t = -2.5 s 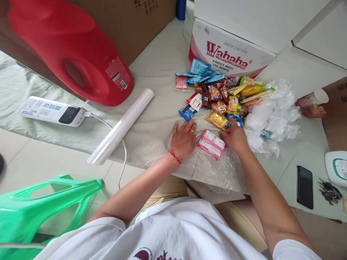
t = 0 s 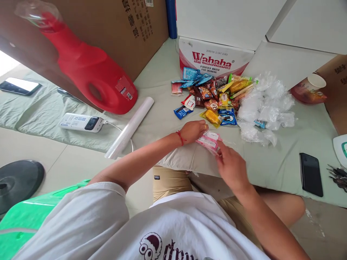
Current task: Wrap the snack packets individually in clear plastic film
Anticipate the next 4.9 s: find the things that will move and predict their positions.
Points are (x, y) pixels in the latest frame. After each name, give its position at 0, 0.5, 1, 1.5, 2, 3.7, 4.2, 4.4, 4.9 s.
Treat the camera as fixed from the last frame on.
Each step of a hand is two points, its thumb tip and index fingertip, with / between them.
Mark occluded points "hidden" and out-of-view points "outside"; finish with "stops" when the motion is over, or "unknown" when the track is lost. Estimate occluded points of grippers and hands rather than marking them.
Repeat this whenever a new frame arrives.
pink snack packet: (210, 142) (212, 141) (203, 135) (204, 136) (211, 137) hidden (316, 104) stops
clear plastic film sheet: (207, 147) (218, 142) (212, 138) (215, 140) (214, 138) hidden (316, 104) stops
clear plastic film sheet: (249, 133) (249, 133) (249, 133) (249, 133) (249, 133) (249, 133) (249, 133) (249, 133) (233, 135)
right hand: (216, 153)/(213, 141) (229, 136)/(224, 130) (205, 144)/(201, 135) (207, 141)/(202, 135) (224, 143)/(227, 139) unknown

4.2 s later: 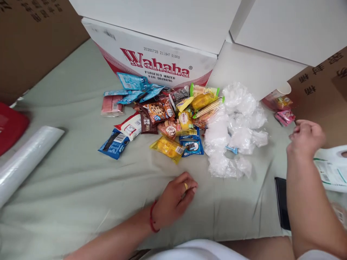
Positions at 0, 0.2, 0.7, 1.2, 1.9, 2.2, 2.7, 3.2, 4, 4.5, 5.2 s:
clear plastic film sheet: (220, 165) (220, 165) (197, 184) (197, 194) (197, 191) (208, 201) (198, 186) (209, 193) (170, 214) (144, 242) (153, 228)
left hand: (194, 189)/(197, 195) (196, 189)/(198, 195) (192, 197)/(190, 181) (183, 186)/(185, 179) (177, 165)/(175, 167) (178, 169)/(178, 169) (171, 158)/(170, 162) (169, 148)/(165, 156) (158, 157)/(168, 167) (126, 243)/(123, 223) (144, 195)/(157, 182)
right hand: (302, 127)/(295, 123) (251, 165)/(252, 159) (202, 195)/(206, 187) (228, 208)/(225, 196) (219, 208)/(220, 198) (240, 213)/(241, 206) (228, 187)/(240, 171) (268, 200)/(273, 192) (197, 211)/(194, 200) (156, 171)/(158, 167) (159, 181)/(154, 162)

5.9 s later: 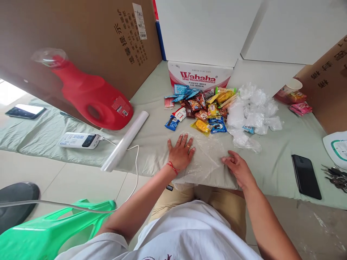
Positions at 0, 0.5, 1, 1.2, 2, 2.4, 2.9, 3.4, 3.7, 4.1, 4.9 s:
clear plastic film sheet: (205, 160) (204, 159) (203, 159) (198, 164) (198, 164) (198, 164) (198, 164) (198, 164) (198, 164) (196, 164) (198, 169)
orange-brown snack packet: (202, 115) (202, 115) (202, 115) (202, 115) (208, 117) (204, 143) (199, 153) (199, 153) (199, 153) (199, 157) (203, 163)
brown cookie packet: (195, 105) (195, 105) (195, 105) (195, 105) (195, 105) (195, 105) (195, 105) (197, 115) (197, 151) (200, 155) (206, 161)
left hand: (194, 149)/(193, 138) (193, 149)/(194, 139) (194, 154)/(194, 141) (194, 154)/(194, 141) (193, 154)/(194, 141) (190, 150)/(194, 141) (190, 152)/(194, 141) (192, 154)/(194, 142) (191, 154)/(193, 142) (187, 142)/(181, 131) (194, 141)/(188, 131)
right hand: (225, 158)/(227, 152) (225, 168)/(229, 167) (228, 131)/(228, 134) (209, 114)/(209, 115) (209, 118)/(212, 116) (204, 142)/(204, 138) (201, 133)/(200, 126) (195, 122)/(198, 110) (201, 156)/(193, 145) (204, 160)/(197, 148) (212, 165)/(199, 154)

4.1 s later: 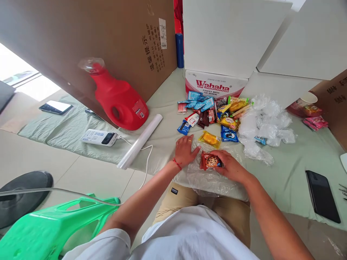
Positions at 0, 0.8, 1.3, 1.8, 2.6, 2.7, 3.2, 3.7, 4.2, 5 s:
clear plastic film sheet: (211, 170) (214, 175) (217, 180) (223, 177) (227, 176) (228, 177) (225, 182) (216, 181) (214, 182) (211, 182)
orange-brown snack packet: (209, 163) (214, 169) (210, 170) (213, 167) (213, 165) stops
brown cookie packet: (211, 161) (218, 168) (213, 169) (214, 166) (214, 164) (214, 164) (218, 164) (213, 166) stops
left hand: (198, 146)/(193, 135) (205, 147)/(200, 136) unknown
right hand: (214, 167)/(208, 154) (223, 173)/(211, 160) (213, 174)/(207, 158) (225, 153)/(225, 146) (240, 172)/(238, 171) (236, 181)/(234, 178) (223, 182)/(216, 180) (215, 161)/(215, 161) (221, 174)/(216, 167) (223, 171)/(215, 164)

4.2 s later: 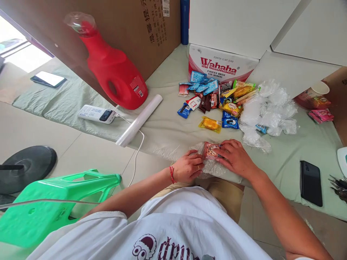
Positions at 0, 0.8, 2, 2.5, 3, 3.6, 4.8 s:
clear plastic film sheet: (210, 162) (206, 160) (211, 155) (206, 151) (203, 151) (205, 150) (218, 154)
orange-brown snack packet: (212, 151) (212, 150) (211, 149) (206, 149) (204, 149) (205, 148) (203, 146)
brown cookie packet: (212, 150) (212, 149) (211, 149) (206, 148) (204, 148) (205, 147) (203, 146)
left hand: (202, 172)/(204, 169) (192, 152)/(194, 152) (207, 162)/(211, 161) (199, 145)/(200, 146) (193, 142)/(193, 144) (204, 145)/(205, 147) (204, 150)/(197, 140)
right hand: (218, 158)/(213, 151) (220, 155)/(212, 149) (215, 172)/(210, 154) (213, 152)/(209, 150) (212, 151)/(204, 143) (213, 152)/(209, 141) (239, 162)/(236, 144)

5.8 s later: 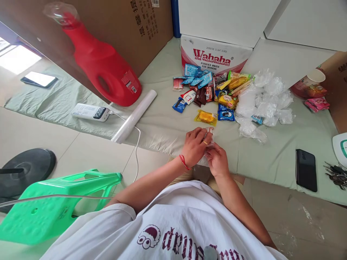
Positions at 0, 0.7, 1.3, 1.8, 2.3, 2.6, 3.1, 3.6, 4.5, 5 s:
clear plastic film sheet: (208, 144) (220, 142) (314, 134) (318, 123) (323, 110) stops
orange-brown snack packet: (208, 136) (220, 142) (314, 134) (318, 123) (323, 110) stops
brown cookie packet: (208, 135) (220, 141) (314, 134) (318, 123) (323, 110) stops
clear plastic film sheet: (253, 132) (253, 132) (253, 132) (253, 132) (253, 132) (245, 129) (245, 128) (244, 127) (232, 134) (220, 141)
left hand: (208, 141)/(212, 135) (220, 135)/(215, 130) (244, 145)/(243, 147) (242, 147)/(241, 149) (240, 139)/(240, 141) (241, 136)/(237, 137) (238, 130)/(234, 128) (242, 133)/(237, 125) (228, 119)/(220, 124) (205, 118)/(210, 129)

